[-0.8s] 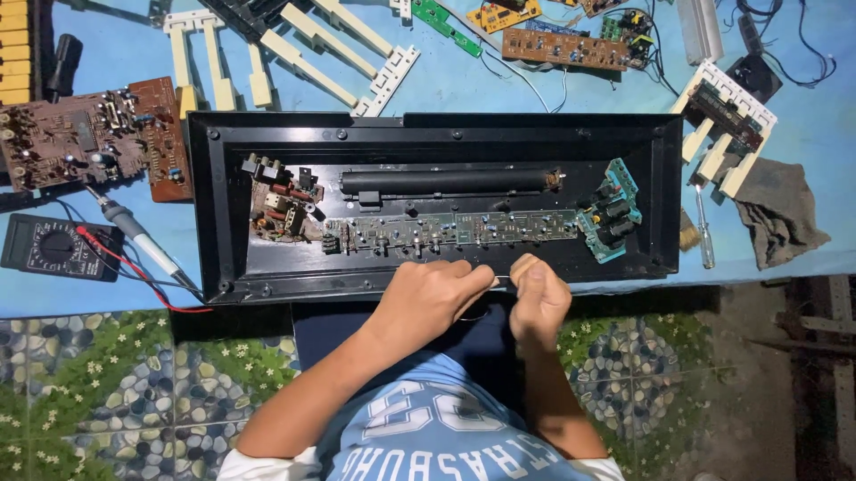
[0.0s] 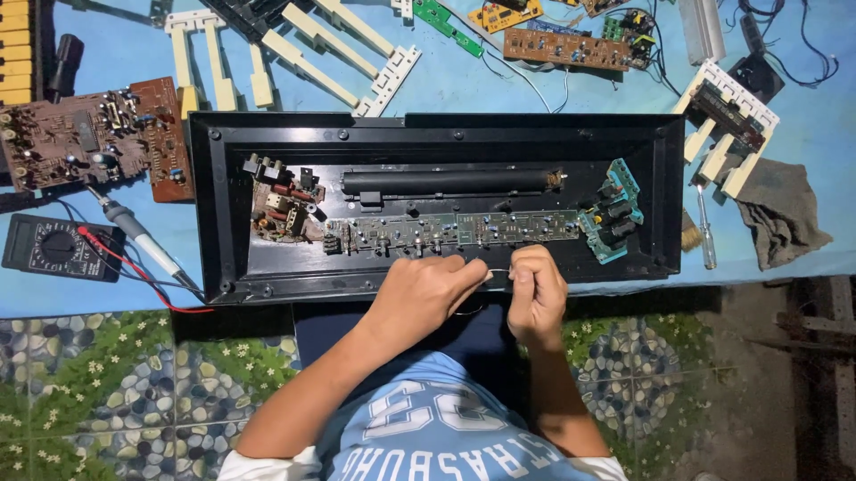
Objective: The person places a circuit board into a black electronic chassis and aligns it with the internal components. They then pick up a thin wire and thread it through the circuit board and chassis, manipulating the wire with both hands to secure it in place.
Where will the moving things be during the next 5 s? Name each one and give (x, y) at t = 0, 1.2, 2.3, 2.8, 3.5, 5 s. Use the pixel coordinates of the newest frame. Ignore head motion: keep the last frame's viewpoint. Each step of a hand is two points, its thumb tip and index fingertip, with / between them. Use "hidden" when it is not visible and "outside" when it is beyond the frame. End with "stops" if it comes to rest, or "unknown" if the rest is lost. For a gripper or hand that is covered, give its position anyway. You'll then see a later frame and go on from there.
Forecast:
thin white wire: (499, 271) (518, 238) stops
left hand: (477, 271)/(475, 277) (480, 227)/(498, 222) (477, 224)/(490, 220) (479, 228)/(488, 224) stops
right hand: (523, 263)/(509, 277) (547, 243)/(533, 253) stops

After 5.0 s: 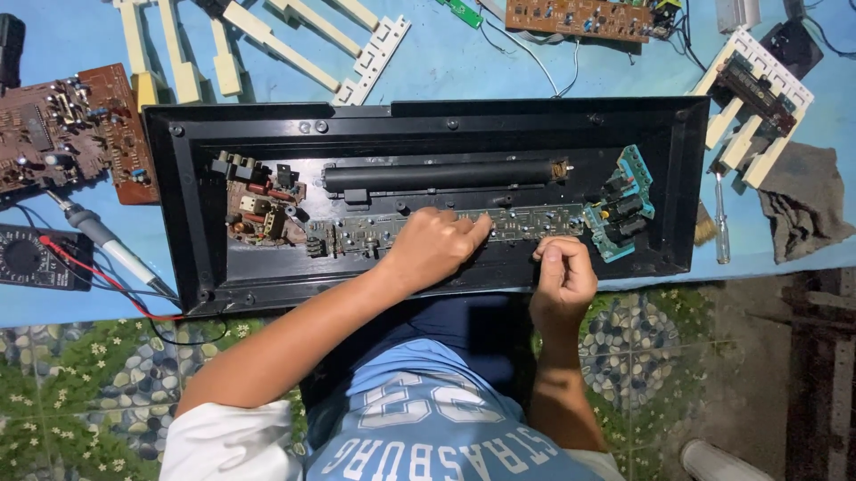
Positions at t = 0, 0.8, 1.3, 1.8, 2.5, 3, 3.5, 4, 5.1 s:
thin white wire: (514, 238) (515, 238) (515, 238) (509, 247) (448, 287) (436, 291) (427, 278) (433, 273) (435, 284)
left hand: (469, 226)/(480, 221) (473, 225)/(478, 225) (470, 225)/(485, 219) (490, 249)/(501, 244) (449, 242)/(454, 233) (435, 252)/(439, 246) (378, 239)/(400, 242) (371, 251)/(399, 258) (387, 262)/(408, 271)
right hand: (552, 243)/(537, 256) (551, 243)/(537, 254) (552, 245)/(537, 254) (509, 248)/(517, 233) (477, 288)/(469, 271) (472, 286)/(463, 281) (455, 287)/(456, 285) (480, 282)/(471, 289) (473, 267)/(469, 249)

